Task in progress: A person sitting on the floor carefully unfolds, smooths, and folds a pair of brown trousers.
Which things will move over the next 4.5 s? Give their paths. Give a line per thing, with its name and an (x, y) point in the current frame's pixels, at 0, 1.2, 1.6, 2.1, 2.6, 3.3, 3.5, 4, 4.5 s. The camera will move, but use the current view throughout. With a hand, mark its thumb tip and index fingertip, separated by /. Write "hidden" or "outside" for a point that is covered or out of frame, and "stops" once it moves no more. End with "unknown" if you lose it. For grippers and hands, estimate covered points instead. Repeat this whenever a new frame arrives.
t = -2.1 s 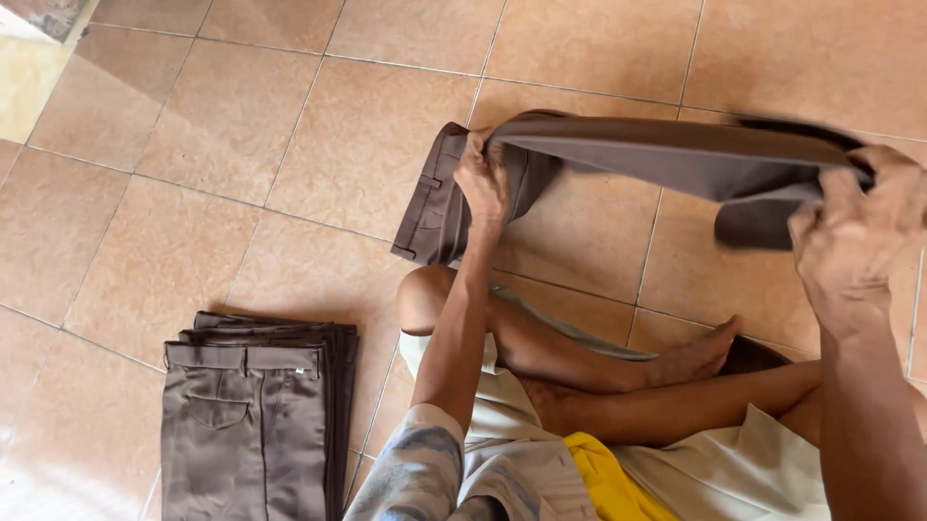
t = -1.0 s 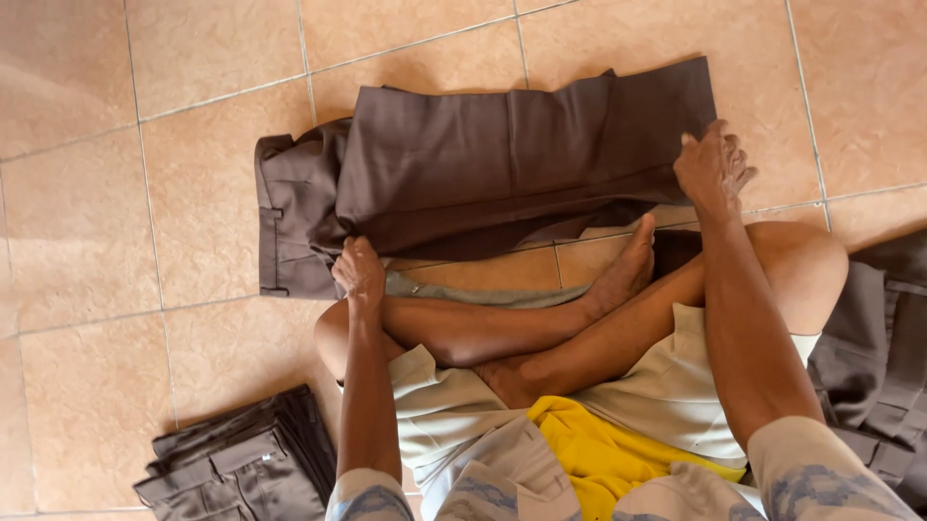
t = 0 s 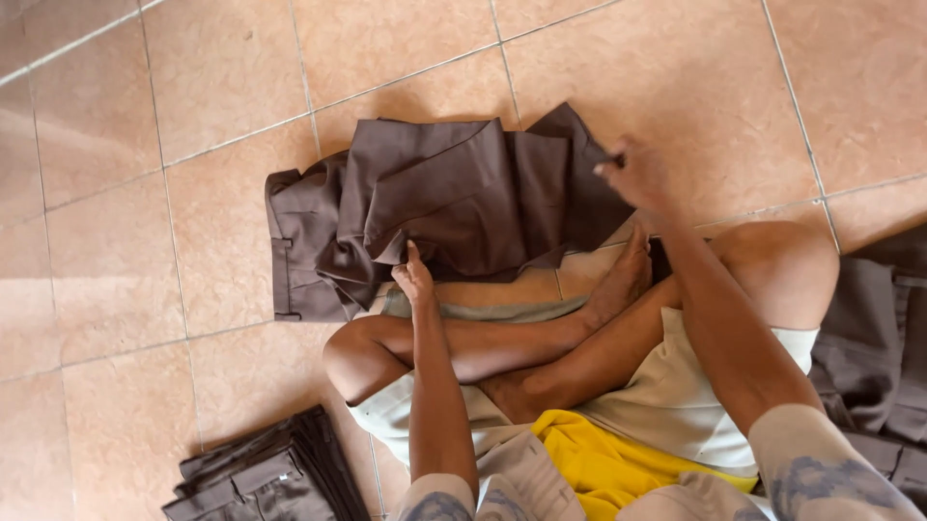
brown trousers: (452, 203) (496, 207) (469, 201) (474, 197) (486, 191) (494, 193) (482, 191) stops
left hand: (413, 243)/(425, 269) (484, 267)/(452, 228) (447, 270)/(427, 248) (464, 261)/(465, 262) (471, 264)/(469, 262) (484, 272)/(479, 248) (484, 268)/(480, 245) (505, 234)/(485, 204) (508, 232)/(485, 203)
right hand: (612, 163)/(623, 153) (675, 188)/(693, 161) (665, 187)/(681, 181) (703, 199)/(705, 201) (690, 179)/(711, 176) (712, 179)/(722, 179) (715, 186)/(723, 172) (492, 228)/(490, 191) (673, 164)/(704, 167)

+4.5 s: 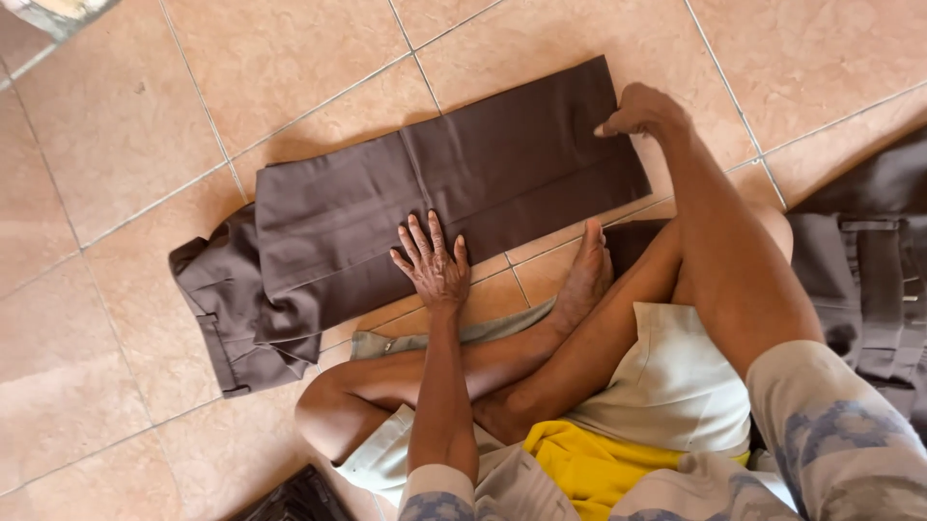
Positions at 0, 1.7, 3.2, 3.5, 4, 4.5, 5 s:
brown trousers: (420, 205) (395, 214) (423, 208) (429, 204) (417, 204) (450, 201) (451, 207)
left hand: (461, 239)/(430, 215) (525, 263)/(526, 240) (425, 262)/(384, 244) (426, 264)/(382, 248) (444, 222)/(440, 220) (478, 226)/(467, 223) (293, 197)/(254, 202)
right hand: (609, 133)/(640, 129) (572, 2)/outside (596, 154)/(625, 154) (608, 140)/(641, 136) (608, 121)/(620, 135) (601, 138)/(623, 111) (483, 226)/(497, 182)

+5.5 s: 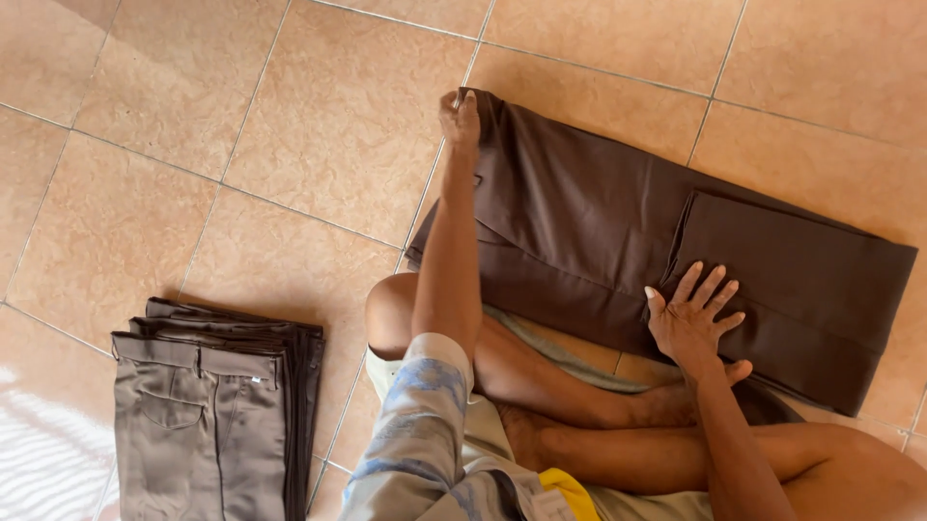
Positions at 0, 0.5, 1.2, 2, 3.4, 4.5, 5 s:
brown trousers: (655, 246) (667, 253) (685, 244) (680, 257) (552, 205) (585, 211) (605, 198)
left hand: (473, 92)/(457, 90) (506, 177)/(481, 148) (590, 288)/(579, 248) (612, 304)/(623, 266) (605, 279)/(633, 264) (466, 213)/(464, 211) (508, 208)/(480, 201)
right hand: (651, 293)/(699, 266) (663, 285)/(711, 261) (753, 272)/(765, 255) (856, 325)/(880, 334) (519, 170)/(530, 154) (673, 256)/(714, 254) (626, 267)/(654, 240)

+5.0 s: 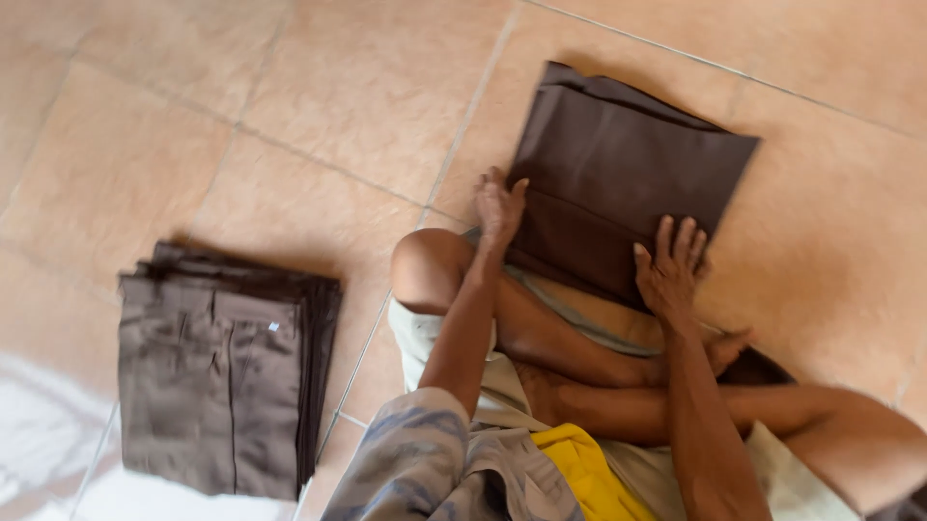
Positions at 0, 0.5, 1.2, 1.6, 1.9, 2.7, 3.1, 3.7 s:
brown trousers: (626, 181) (610, 196) (635, 206) (579, 211) (637, 211) (637, 193) stops
left hand: (528, 186)/(501, 179) (527, 199)/(503, 195) (571, 199)/(547, 190) (629, 192)/(609, 184) (729, 90)/(712, 99) (541, 258)/(519, 243) (550, 269)/(529, 256) (532, 262)/(525, 244)
right hand: (643, 248)/(671, 224) (656, 251)/(686, 223) (581, 288)/(592, 241) (613, 314)/(648, 247) (728, 228)/(730, 202) (708, 282)/(721, 287) (717, 295)/(726, 304) (705, 298)/(712, 298)

